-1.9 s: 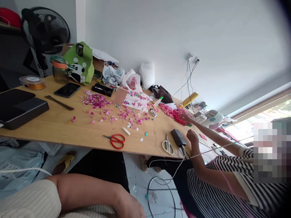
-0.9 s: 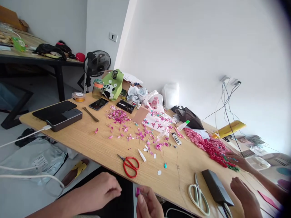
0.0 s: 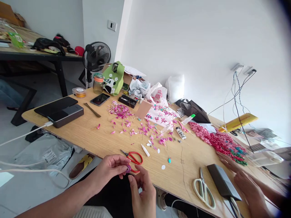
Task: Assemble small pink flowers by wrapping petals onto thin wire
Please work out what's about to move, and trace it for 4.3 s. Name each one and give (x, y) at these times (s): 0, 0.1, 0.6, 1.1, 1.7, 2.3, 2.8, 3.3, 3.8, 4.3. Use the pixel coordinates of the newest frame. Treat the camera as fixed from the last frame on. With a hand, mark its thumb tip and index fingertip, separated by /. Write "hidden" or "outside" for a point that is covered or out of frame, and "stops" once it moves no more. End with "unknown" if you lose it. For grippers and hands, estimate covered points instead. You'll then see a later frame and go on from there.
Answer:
small pink flower piece with thin strand: (128, 169) (128, 170) (130, 171) (127, 178) (127, 183) (127, 184) (128, 181) (130, 173) (130, 171) (131, 177)
left hand: (129, 167)/(131, 163) (129, 167)/(131, 163) (129, 170)/(131, 167) (129, 176)/(128, 175) (126, 184)/(129, 181) (127, 186)/(129, 183) (129, 181)/(130, 179) (130, 171)/(130, 170) (133, 172)/(131, 171) (133, 180)/(133, 177)
right hand: (130, 175)/(134, 167) (131, 175)/(133, 168) (131, 175)/(130, 173) (128, 181)/(126, 177) (128, 183)/(127, 185) (135, 181)/(133, 189) (134, 181)/(131, 188) (132, 182)/(127, 188) (130, 185)/(125, 189) (141, 179)/(138, 185)

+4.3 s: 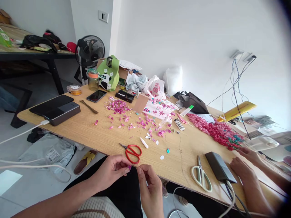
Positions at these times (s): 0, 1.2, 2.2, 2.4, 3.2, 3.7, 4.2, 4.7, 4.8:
small pink flower piece with thin strand: (129, 168) (130, 170) (126, 159) (125, 158) (129, 168) (132, 171) (132, 169) (129, 162) (129, 162)
left hand: (131, 170)/(132, 168) (131, 174)/(133, 168) (127, 154)/(126, 162) (126, 153)/(124, 160) (132, 163)/(128, 169) (134, 170)/(133, 172) (133, 171)/(134, 167) (131, 162)/(130, 160) (130, 163)/(130, 161)
right hand: (139, 169)/(136, 174) (137, 173)/(136, 179) (132, 177)/(131, 187) (132, 177)/(133, 188) (132, 169)/(129, 178) (137, 159)/(138, 168) (136, 164)/(135, 172) (132, 173)/(130, 180) (130, 174)/(128, 181)

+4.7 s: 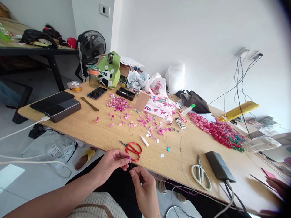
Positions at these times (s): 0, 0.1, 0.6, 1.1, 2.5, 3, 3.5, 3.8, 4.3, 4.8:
small pink flower piece with thin strand: (130, 159) (129, 159) (130, 166) (131, 167) (129, 162) (128, 162) (131, 169) (129, 163) (128, 161) (130, 167)
left hand: (131, 160)/(130, 158) (131, 161)/(130, 159) (132, 168)/(134, 170) (132, 169)/(133, 166) (129, 163)/(130, 161) (128, 163)/(132, 163) (130, 172)/(133, 169) (129, 166)/(129, 161) (128, 163)/(131, 162) (131, 169)/(133, 166)
right hand: (132, 170)/(130, 177) (131, 171)/(128, 178) (134, 163)/(132, 170) (135, 162)/(134, 169) (133, 162)/(131, 169) (130, 167)/(129, 174) (136, 160)/(135, 168) (133, 162)/(132, 169) (132, 166)/(129, 173) (134, 161)/(133, 168)

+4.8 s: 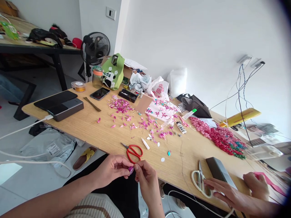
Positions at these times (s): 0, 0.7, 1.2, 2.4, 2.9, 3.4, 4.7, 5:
small pink flower piece with thin strand: (131, 170) (130, 165) (130, 170) (132, 171) (129, 161) (131, 167) (130, 169) (131, 171)
left hand: (132, 172)/(134, 169) (129, 166)/(134, 165) (132, 172)/(133, 169) (133, 174)/(136, 172) (130, 164)/(130, 160) (131, 169)/(135, 170) (131, 170)/(136, 171) (132, 175)/(134, 171)
right hand: (136, 164)/(134, 171) (133, 169)/(129, 174) (136, 164)/(134, 171) (136, 162)/(135, 170) (130, 169)/(129, 176) (135, 166)/(132, 173) (135, 168)/(132, 174) (136, 165)/(134, 173)

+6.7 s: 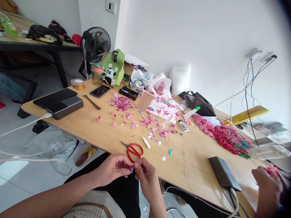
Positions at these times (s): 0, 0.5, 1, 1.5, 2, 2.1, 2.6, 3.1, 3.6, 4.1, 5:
small pink flower piece with thin strand: (131, 169) (129, 161) (127, 155) (127, 158) (127, 162) (128, 164) (129, 168) (128, 162) (128, 161) (129, 162) (128, 159)
left hand: (131, 172)/(132, 168) (131, 160)/(132, 159) (128, 155)/(128, 154) (129, 159)/(129, 156) (129, 164)/(132, 162) (129, 166)/(133, 164) (130, 169)/(133, 166) (128, 162)/(131, 159) (128, 160)/(130, 159) (129, 162)/(133, 160) (128, 159)/(130, 159)
right hand: (135, 162)/(135, 170) (130, 166)/(127, 174) (156, 168)/(146, 168) (129, 170)/(125, 174) (134, 168)/(129, 171) (135, 166)/(131, 170) (135, 162)/(134, 170) (134, 164)/(131, 169) (138, 165)/(135, 167) (139, 163)/(135, 165) (138, 166)/(135, 166)

